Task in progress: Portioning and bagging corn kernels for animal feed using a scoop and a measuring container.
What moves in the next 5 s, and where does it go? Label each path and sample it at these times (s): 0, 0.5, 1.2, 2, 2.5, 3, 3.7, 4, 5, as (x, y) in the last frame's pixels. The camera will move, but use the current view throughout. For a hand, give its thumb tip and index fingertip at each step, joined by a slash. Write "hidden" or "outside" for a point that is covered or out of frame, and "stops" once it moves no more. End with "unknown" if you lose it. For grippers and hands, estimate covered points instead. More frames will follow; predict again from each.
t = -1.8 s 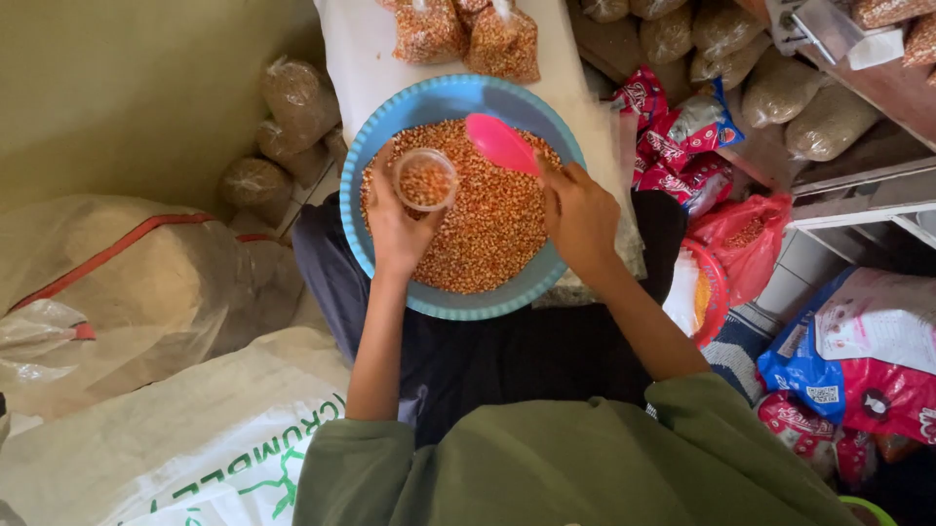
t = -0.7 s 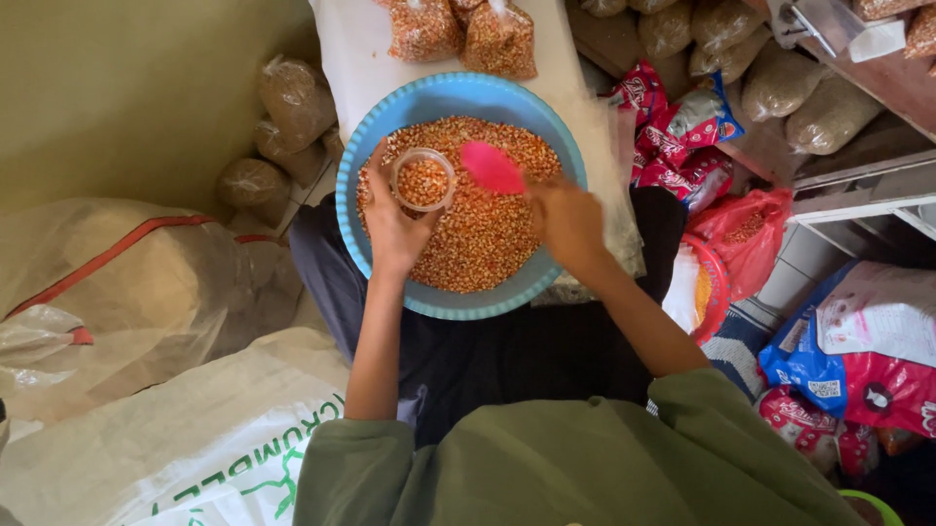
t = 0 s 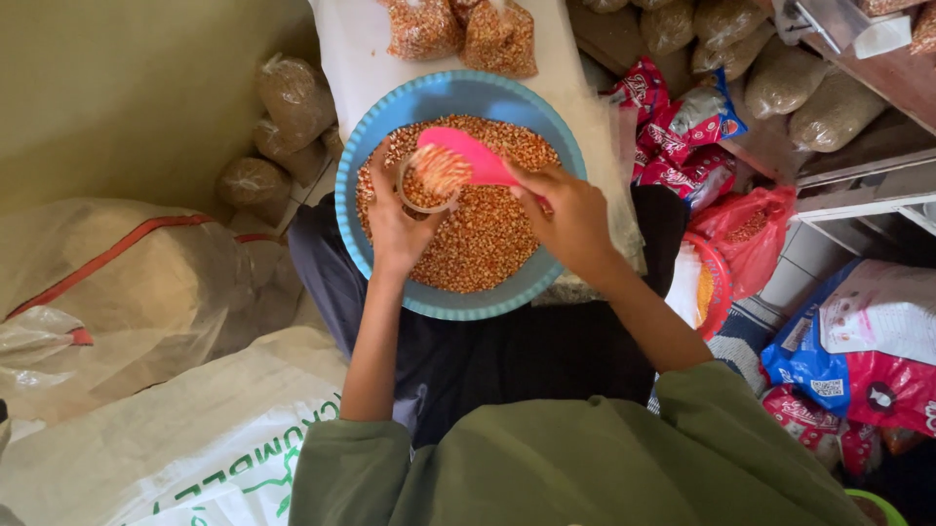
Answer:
pink plastic scoop: (474, 161) (491, 175) (487, 149) (507, 146) (459, 193) (476, 145) (469, 200) (512, 159) (493, 173)
clear plastic measuring cup: (427, 183) (417, 176) (436, 186) (432, 176) (432, 200) (444, 190) (450, 212) (463, 211) (469, 211)
left hand: (462, 202)/(386, 141) (441, 189)/(366, 138) (462, 208)/(397, 138) (458, 195)/(376, 137) (458, 203)/(382, 141) (472, 210)/(368, 139) (479, 226)/(410, 143) (482, 244)/(442, 149) (475, 200)/(426, 139)
right hand: (519, 191)/(507, 165) (520, 196)/(512, 200) (534, 180)/(527, 153) (557, 182)/(545, 154) (510, 212)/(492, 189) (521, 181)/(503, 162) (519, 227)/(499, 206) (555, 202)/(543, 175) (618, 136)/(610, 151)

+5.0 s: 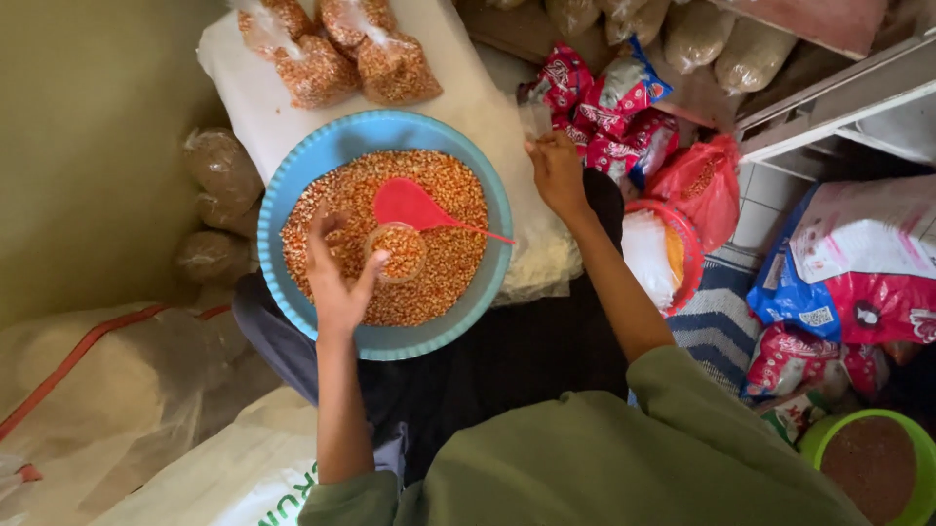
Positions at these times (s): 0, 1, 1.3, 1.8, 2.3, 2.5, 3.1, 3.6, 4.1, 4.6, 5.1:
small clear plastic bag: (537, 129) (494, 204) (422, 245) (430, 285) (433, 290) (419, 281) (402, 275) (406, 288) (309, 276) (293, 265) (356, 216)
left hand: (383, 249)/(320, 203) (469, 290)/(444, 290) (439, 298)/(423, 299) (428, 347)/(381, 289) (382, 296)/(372, 270) (397, 308)/(382, 271) (401, 302)/(388, 321) (386, 309)/(398, 313) (311, 309)/(284, 285) (300, 291)/(266, 271) (370, 248)/(349, 231)
right hand: (530, 143)/(528, 157) (444, 301)/(472, 269) (471, 267)/(472, 270) (462, 353)/(456, 297) (463, 300)/(465, 275) (456, 290)/(470, 279) (434, 280)/(446, 281) (428, 283)/(435, 277) (394, 292)/(374, 214) (399, 290)/(393, 223) (392, 291)/(385, 216)

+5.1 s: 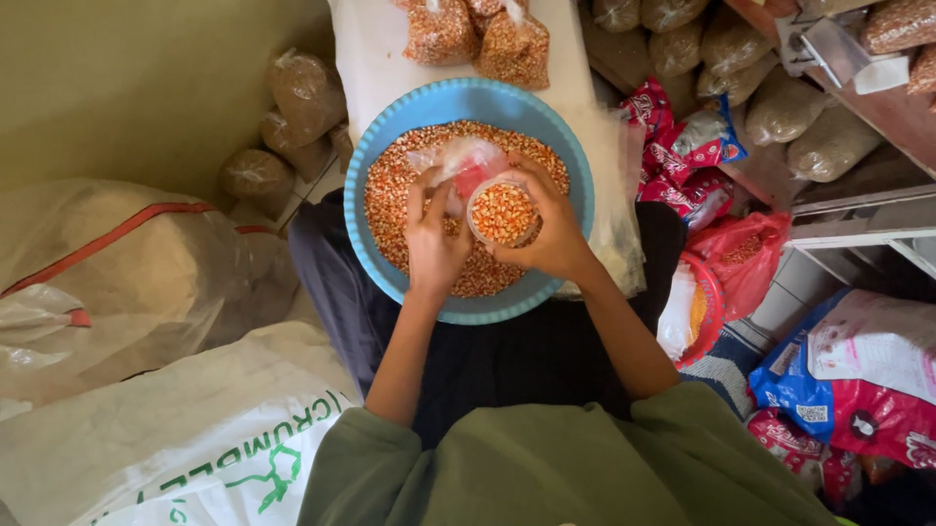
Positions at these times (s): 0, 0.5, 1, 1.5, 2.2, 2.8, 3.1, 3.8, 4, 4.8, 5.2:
clear plastic measuring cup: (502, 213) (502, 195) (490, 189) (483, 187) (475, 183) (459, 175) (457, 172) (463, 146) (478, 147) (531, 175) (495, 201)
small clear plastic bag: (464, 168) (460, 179) (460, 179) (459, 182) (458, 184) (449, 184) (444, 185) (451, 184) (447, 174) (443, 129) (443, 129)
left hand: (465, 203)/(453, 180) (467, 213)/(459, 182) (461, 211)/(455, 181) (459, 215)/(452, 178) (463, 209)/(451, 177) (455, 206)/(433, 173) (453, 205)/(428, 170) (426, 166)/(437, 154) (419, 154)/(424, 139) (476, 184)/(459, 146) (512, 238)/(487, 179)
right hand: (483, 249)/(500, 175) (478, 230)/(500, 160) (470, 223)/(490, 155) (456, 231)/(477, 157) (480, 223)/(484, 154) (489, 200)/(460, 152) (488, 198)/(449, 149) (499, 172)/(456, 139) (475, 191)/(463, 116) (504, 211)/(538, 154) (546, 216)/(506, 170)

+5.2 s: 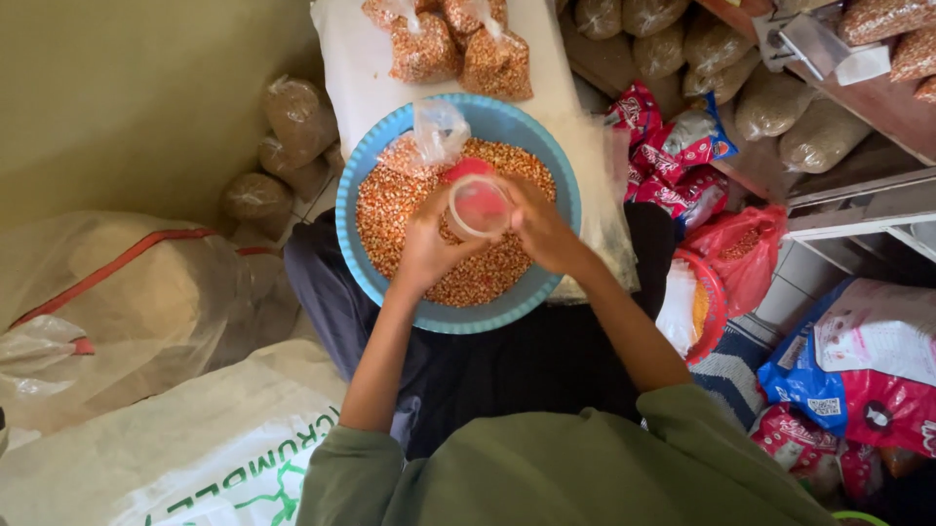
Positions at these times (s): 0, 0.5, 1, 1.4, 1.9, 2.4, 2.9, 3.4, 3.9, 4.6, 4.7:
pink plastic scoop: (475, 183) (496, 185) (506, 194) (501, 192) (504, 186) (501, 192) (494, 185) (487, 209) (483, 196) (498, 204) (502, 195)
clear plastic measuring cup: (480, 206) (395, 190) (414, 203) (443, 215) (419, 204) (421, 205) (430, 211) (408, 201) (440, 211) (414, 202) (419, 203)
left hand: (500, 241)/(472, 185) (416, 196)/(367, 171) (428, 215)/(394, 183) (458, 238)/(429, 191) (440, 218)/(401, 184) (442, 217)/(402, 184) (456, 230)/(416, 185) (441, 214)/(383, 179) (473, 238)/(427, 188) (447, 223)/(391, 183) (451, 221)/(397, 184)
right hand: (528, 217)/(489, 175) (532, 204)/(530, 197) (540, 219)/(543, 230) (551, 220)/(538, 218) (535, 209)/(539, 218) (545, 219)/(531, 208) (534, 214)/(529, 197) (526, 229)/(519, 221) (523, 224)/(515, 201) (539, 229)/(528, 217) (547, 222)/(535, 205)

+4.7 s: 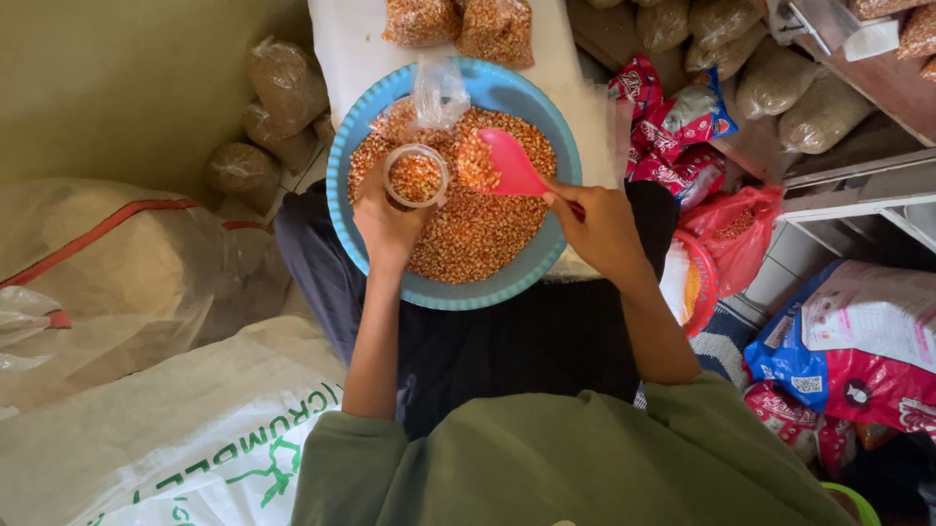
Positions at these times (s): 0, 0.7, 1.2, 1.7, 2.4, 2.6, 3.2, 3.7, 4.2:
pink plastic scoop: (507, 167) (483, 195) (510, 162) (515, 145) (518, 167) (517, 164) (513, 148) (519, 155) (522, 158)
clear plastic measuring cup: (415, 177) (425, 181) (426, 179) (429, 183) stops
left hand: (448, 196)/(392, 156) (447, 196)/(410, 154) (451, 206)/(400, 159) (451, 196)/(411, 153) (466, 206)/(422, 160) (465, 208)/(421, 158) (461, 207)/(422, 158) (463, 203)/(416, 159) (456, 208)/(418, 165)
right hand: (550, 199)/(536, 180) (512, 215)/(502, 207) (558, 193)/(545, 176) (556, 191)/(547, 163) (564, 199)/(551, 180) (567, 197)/(553, 178) (560, 200)/(553, 169) (564, 197)/(556, 171) (566, 197)/(560, 169)

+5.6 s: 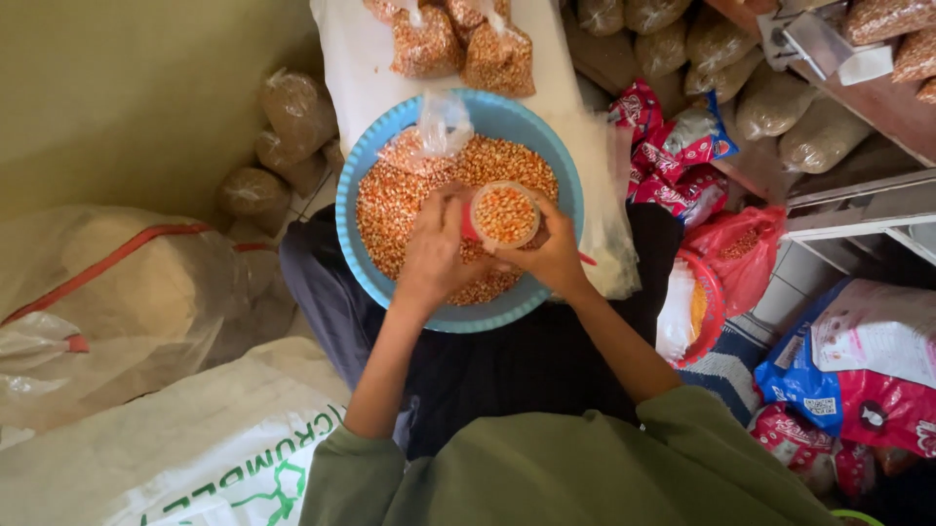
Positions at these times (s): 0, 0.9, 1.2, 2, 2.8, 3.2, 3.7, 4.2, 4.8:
clear plastic measuring cup: (505, 216) (473, 203) (464, 210) (486, 178) (485, 170) (488, 167) (479, 164) (477, 158) (491, 122)
small clear plastic bag: (429, 137) (424, 156) (421, 164) (442, 163) (438, 162) (431, 166) (424, 165) (427, 166) (443, 152)
left hand: (496, 261)/(477, 193) (440, 203)/(439, 150) (436, 228)/(449, 160) (443, 192)/(446, 159) (459, 196)/(460, 154) (458, 192)/(467, 167) (443, 183)/(461, 151) (435, 173)/(458, 158) (417, 149)/(439, 130)
right hand: (485, 249)/(511, 185) (465, 251)/(473, 173) (473, 259)/(467, 187) (467, 211)/(495, 159) (460, 214)/(500, 166) (470, 213)/(509, 169) (448, 164)/(502, 169) (444, 157)/(511, 167) (487, 108)/(474, 114)

